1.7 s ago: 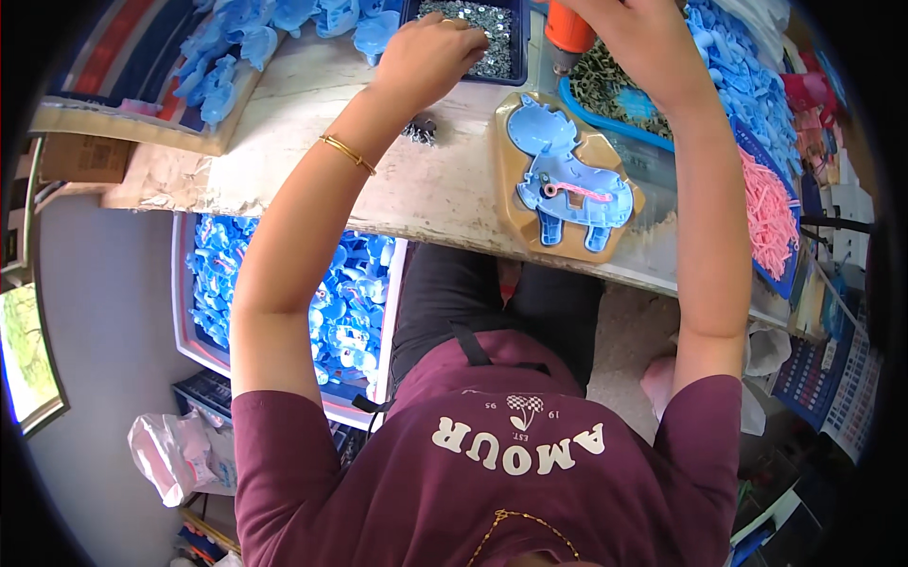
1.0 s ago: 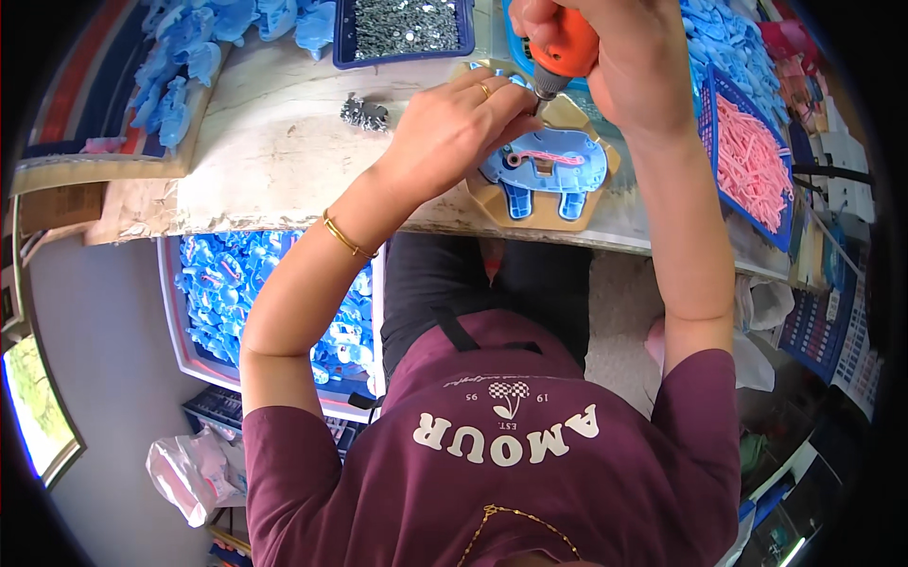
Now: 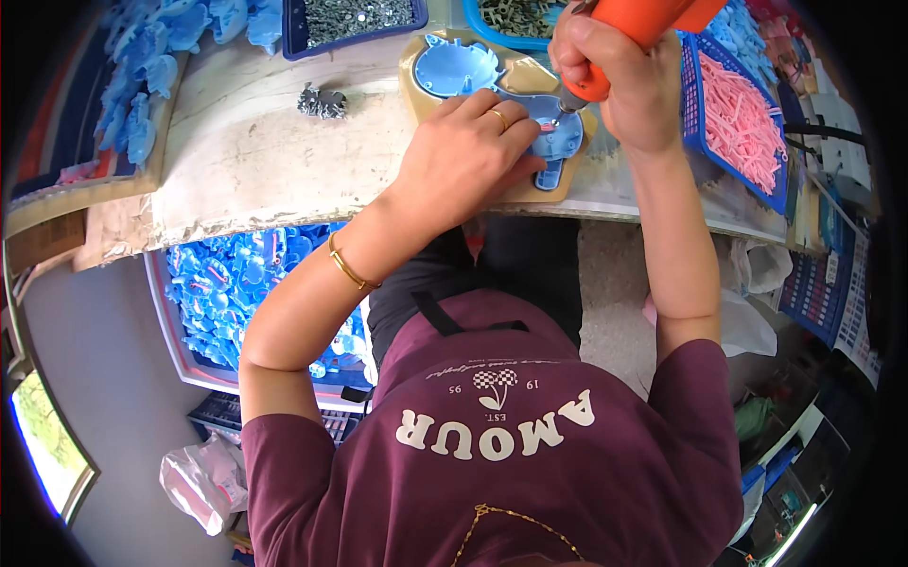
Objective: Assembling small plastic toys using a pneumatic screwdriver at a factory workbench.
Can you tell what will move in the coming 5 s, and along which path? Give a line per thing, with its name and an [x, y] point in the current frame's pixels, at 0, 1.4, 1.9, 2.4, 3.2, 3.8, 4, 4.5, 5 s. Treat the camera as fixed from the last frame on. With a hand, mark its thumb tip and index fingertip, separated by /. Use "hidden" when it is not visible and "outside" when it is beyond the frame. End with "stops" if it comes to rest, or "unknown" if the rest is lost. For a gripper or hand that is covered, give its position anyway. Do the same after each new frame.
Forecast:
silver pneumatic screwdriver with blue hose: hidden hidden [495, 33] outside outside stops
blue toy half with legs and pink lever: [528, 125] [528, 125] [528, 125] [476, 153] hidden hidden hidden hidden hidden
small blue toy leg: hidden hidden hidden hidden [692, 25] [570, 126] [549, 140] [541, 145] [548, 172]
small blue toy leg: hidden hidden hidden hidden hidden hidden hidden [643, 10] [489, 160]
left hand: [533, 166]/[528, 135] [496, 180]/[512, 138] [489, 179]/[499, 143] [419, 199]/[427, 183] [459, 190]/[489, 143] [531, 175]/[562, 139] [518, 206]/[540, 163] [533, 202]/[541, 162] [328, 134]/[323, 117]

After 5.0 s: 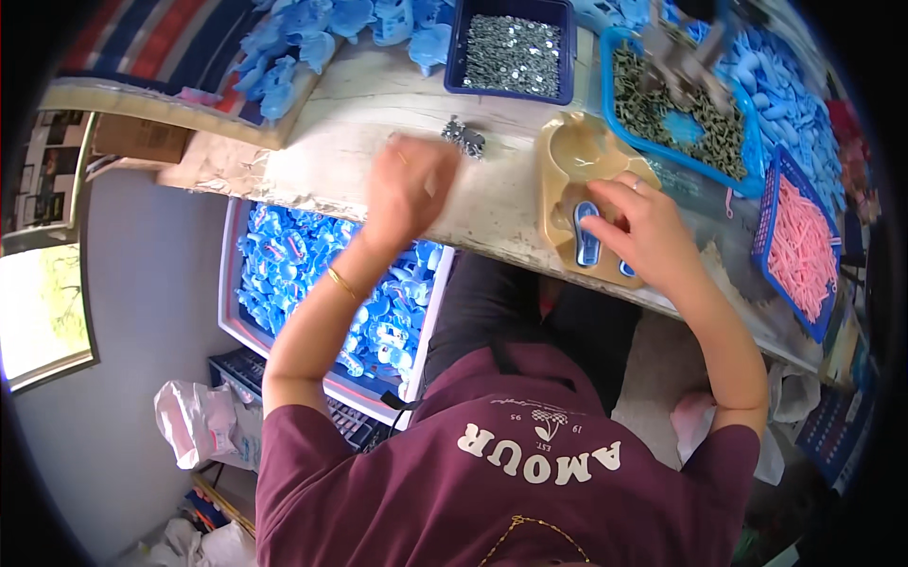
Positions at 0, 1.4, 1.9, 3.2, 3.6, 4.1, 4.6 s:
blue animal-shaped toy shell: hidden [612, 183] [602, 194] [615, 186] [598, 199] [604, 198] [606, 200]
left hand: [457, 166]/[458, 150] [547, 252]/[563, 199] [579, 248]/[599, 174] [583, 249]/[598, 177] [574, 253]/[582, 171] [609, 240]/[616, 167] [606, 239]/[616, 176]
right hand: [591, 216]/[594, 189] [646, 184]/[638, 168] [647, 246]/[645, 182] [657, 239]/[669, 181] [650, 251]/[651, 192] [644, 246]/[647, 190] [641, 245]/[645, 194]

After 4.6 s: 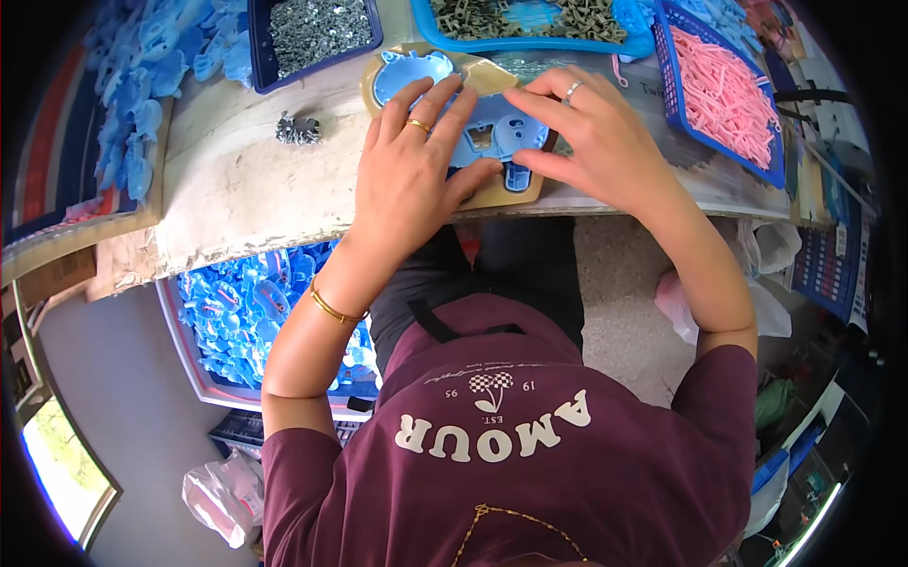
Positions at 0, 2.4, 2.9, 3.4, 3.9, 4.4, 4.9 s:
pink plastic lever: hidden hidden [595, 106] [530, 105] [507, 129] [469, 139] [481, 131]
small olive plastic connector: hidden [502, 109] [499, 113] [494, 111] [476, 136] [445, 142] [439, 139]
left hand: [488, 163]/[470, 93] [486, 90]/[484, 95] [484, 90]/[484, 97] [478, 89]/[481, 99] [452, 93]/[456, 92] [395, 113]/[395, 101] [457, 186]/[452, 151]
right hand: [532, 154]/[511, 98] [717, 102]/[713, 83] [596, 102]/[606, 96] [534, 110]/[538, 102] [497, 139]/[491, 120] [467, 142]/[467, 129] [512, 133]/[509, 118]

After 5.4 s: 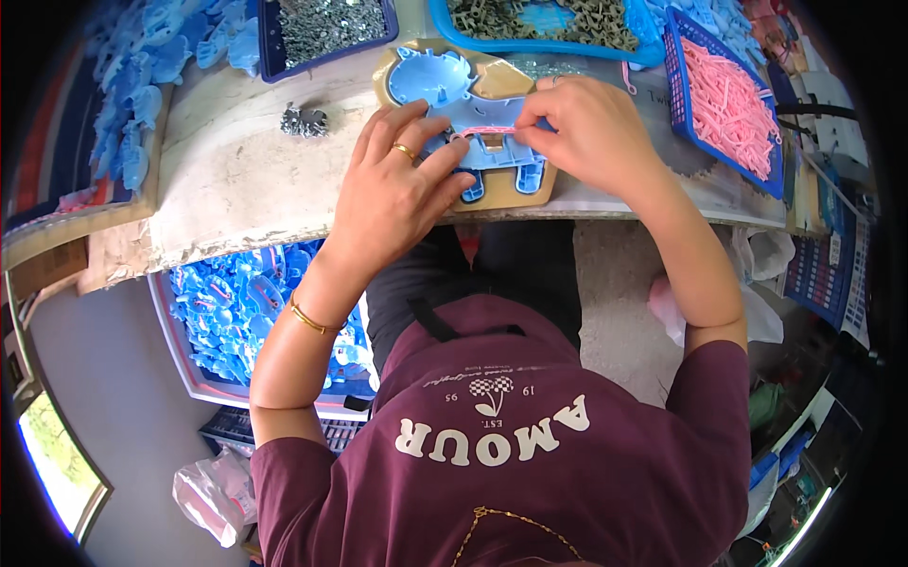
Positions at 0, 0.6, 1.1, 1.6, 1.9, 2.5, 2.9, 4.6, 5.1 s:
orange electric screwdriver: hidden [190, 11] outside outside [491, 28] [544, 52] [573, 55] hidden hidden
silver pneumatic screwdriver with blue hose: hidden outside hidden hidden hidden hidden hidden hidden [471, 33]
left hand: [465, 180]/[462, 146] [364, 104]/[359, 93] [371, 31]/[354, 30] [381, 37]/[366, 36] [482, 113]/[471, 97] [519, 151]/[511, 130] [518, 165]/[514, 125] [481, 183]/[484, 142] [481, 183]/[483, 148]

